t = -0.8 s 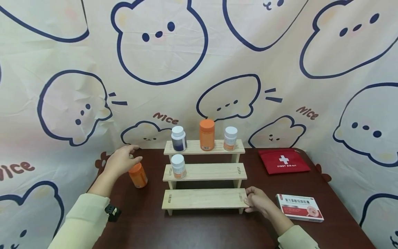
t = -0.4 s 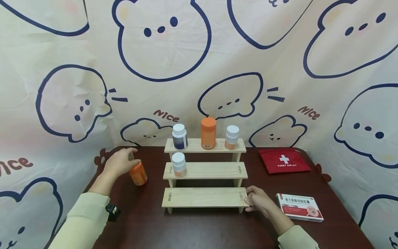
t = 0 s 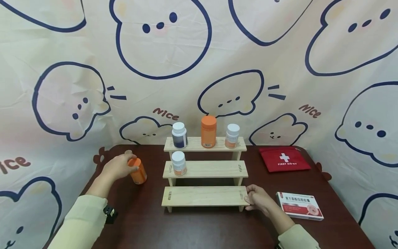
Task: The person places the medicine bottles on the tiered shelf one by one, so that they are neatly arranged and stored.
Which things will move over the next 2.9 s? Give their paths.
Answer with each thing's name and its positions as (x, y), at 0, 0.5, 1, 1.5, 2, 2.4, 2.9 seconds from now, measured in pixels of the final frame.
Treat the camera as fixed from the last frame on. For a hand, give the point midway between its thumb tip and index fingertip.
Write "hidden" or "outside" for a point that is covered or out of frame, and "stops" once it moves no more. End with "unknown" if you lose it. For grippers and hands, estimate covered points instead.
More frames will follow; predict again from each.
orange medicine bottle: (137, 172) (137, 173) (135, 171) (140, 167) (153, 157) (178, 153) (201, 157)
left hand: (134, 162) (135, 164) (133, 161) (136, 155) (151, 143) (177, 138) (202, 146)

